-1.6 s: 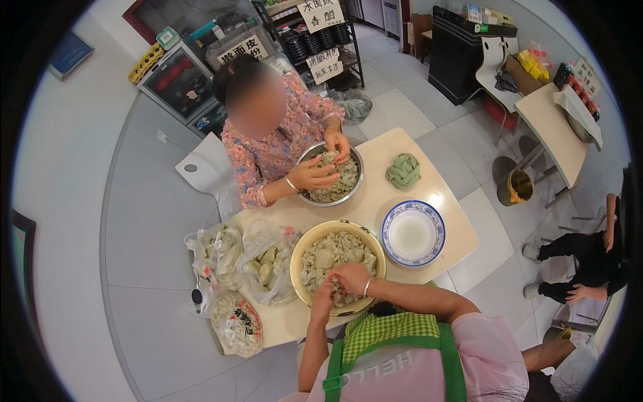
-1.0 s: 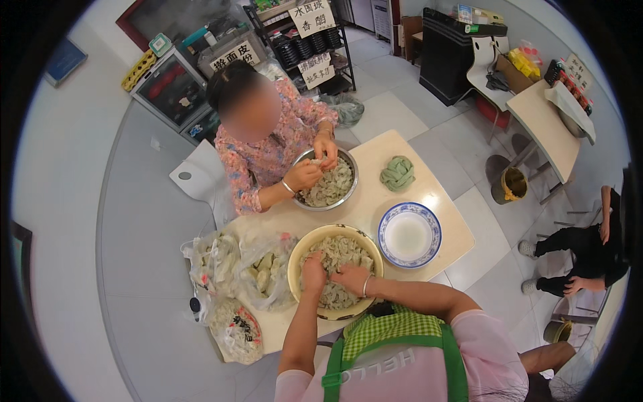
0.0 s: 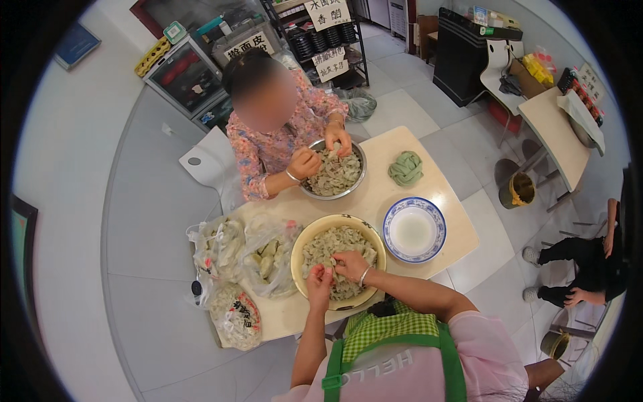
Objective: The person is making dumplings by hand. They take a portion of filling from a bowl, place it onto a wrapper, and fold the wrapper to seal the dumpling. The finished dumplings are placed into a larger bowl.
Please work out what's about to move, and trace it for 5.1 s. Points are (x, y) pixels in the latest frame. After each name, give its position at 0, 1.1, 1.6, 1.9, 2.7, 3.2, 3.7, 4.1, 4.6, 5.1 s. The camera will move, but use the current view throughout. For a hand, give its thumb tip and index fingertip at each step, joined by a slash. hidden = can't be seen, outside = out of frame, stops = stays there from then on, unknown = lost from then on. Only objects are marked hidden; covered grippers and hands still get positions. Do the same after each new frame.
left hand: (329, 268)/(328, 266) (325, 265)/(322, 260) (323, 264)/(332, 271) (311, 266)/(326, 266) (317, 263)/(326, 266) (327, 264)/(329, 270) (328, 262)/(332, 266) (323, 266)/(327, 269) (333, 268)/(329, 262) (323, 266)/(322, 264)
right hand: (337, 267)/(335, 260) (330, 269)/(329, 263) (340, 242)/(336, 241) (338, 246)/(333, 243) (338, 260)/(335, 252) (333, 272)/(337, 269) (332, 270)/(328, 256) (347, 251)/(342, 249) (340, 252)/(341, 248) (335, 256)/(336, 252)

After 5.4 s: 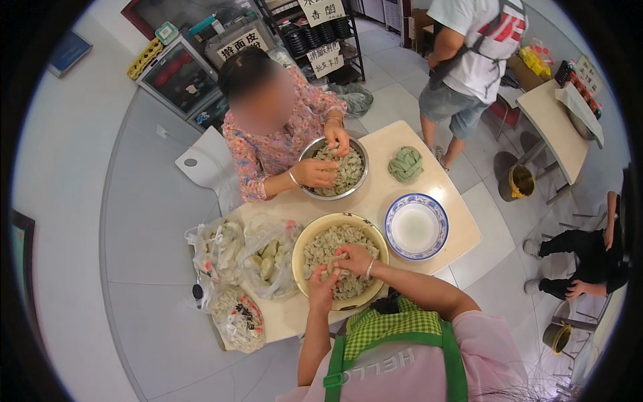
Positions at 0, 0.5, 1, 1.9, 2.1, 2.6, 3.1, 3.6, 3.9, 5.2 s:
pale dough piece: (333, 267) (325, 276) (327, 270) (324, 272) (322, 278) (323, 269) hidden hidden hidden hidden
left hand: (333, 269)/(330, 266) (332, 271)/(329, 270) (332, 266)/(331, 268) (323, 266)/(327, 269) (323, 270)/(326, 273) (320, 267)/(327, 270) (310, 268)/(320, 263) (313, 271)/(321, 271) (309, 269)/(319, 267) (324, 269)/(323, 266)
right hand: (335, 264)/(338, 256) (345, 240)/(350, 234) (334, 273)/(334, 262) (331, 265)/(333, 261) (335, 252)/(338, 249) (325, 273)/(331, 269) (328, 276)/(330, 270) (333, 270)/(335, 264) (331, 270)/(329, 264) (332, 259)/(332, 262)

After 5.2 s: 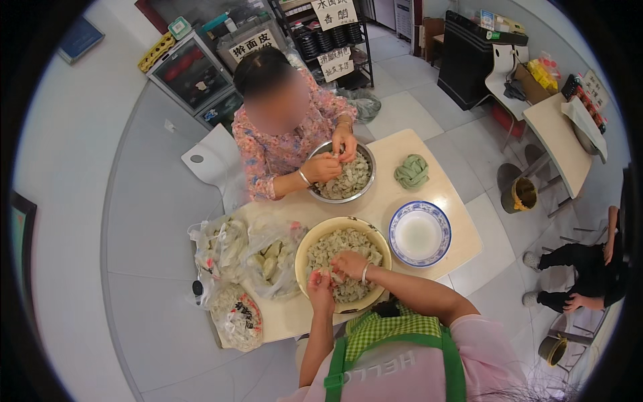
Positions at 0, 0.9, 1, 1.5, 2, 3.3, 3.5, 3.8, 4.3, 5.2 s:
pale dough strip: (325, 275) (335, 271) (335, 271) (331, 278) (321, 277) (338, 264) (337, 267) (334, 274) hidden hidden
left hand: (326, 272)/(325, 269) (342, 272)/(335, 262) (338, 272)/(332, 263) (336, 273)/(336, 279) (323, 271)/(326, 274) (334, 268)/(334, 269) (336, 271)/(335, 273) (340, 274)/(338, 275) (367, 286)/(364, 274) (344, 270)/(333, 257)
right hand: (335, 263)/(334, 265) (338, 270)/(330, 270) (338, 273)/(330, 272) (345, 254)/(347, 249) (345, 264)/(348, 258) (339, 271)/(334, 261) (337, 273)/(335, 263) (346, 267)/(341, 260) (363, 270)/(352, 247) (350, 265)/(337, 244)

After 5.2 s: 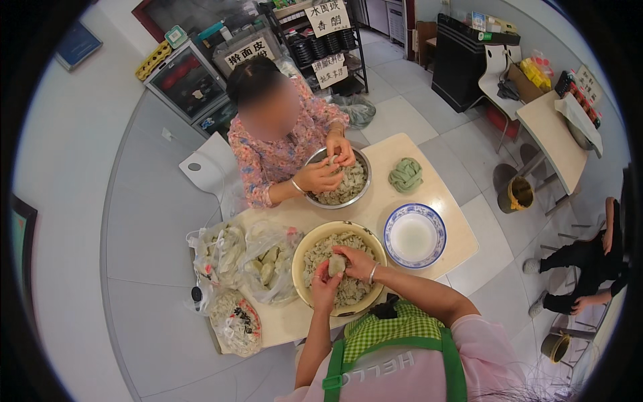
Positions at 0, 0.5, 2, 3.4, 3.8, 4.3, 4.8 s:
pale dough lump: (337, 264) (332, 271) (331, 272) (332, 271) (327, 274) (335, 282) (330, 273)
left hand: (341, 274)/(330, 260) (338, 275)/(326, 267) (327, 277)/(326, 271) (329, 279)/(327, 273) (325, 279)/(322, 270) (317, 277)/(324, 273) (323, 272)/(320, 265)
right hand: (346, 269)/(333, 248) (347, 267)/(335, 260) (340, 273)/(334, 265) (330, 269)/(338, 269) (328, 282)/(328, 265) (342, 255)/(338, 253) (326, 281)/(330, 269)

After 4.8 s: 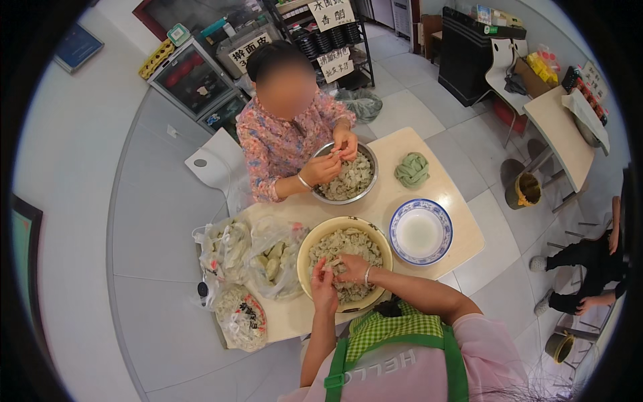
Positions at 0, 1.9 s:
left hand: (328, 268)/(325, 261) (341, 276)/(339, 277)

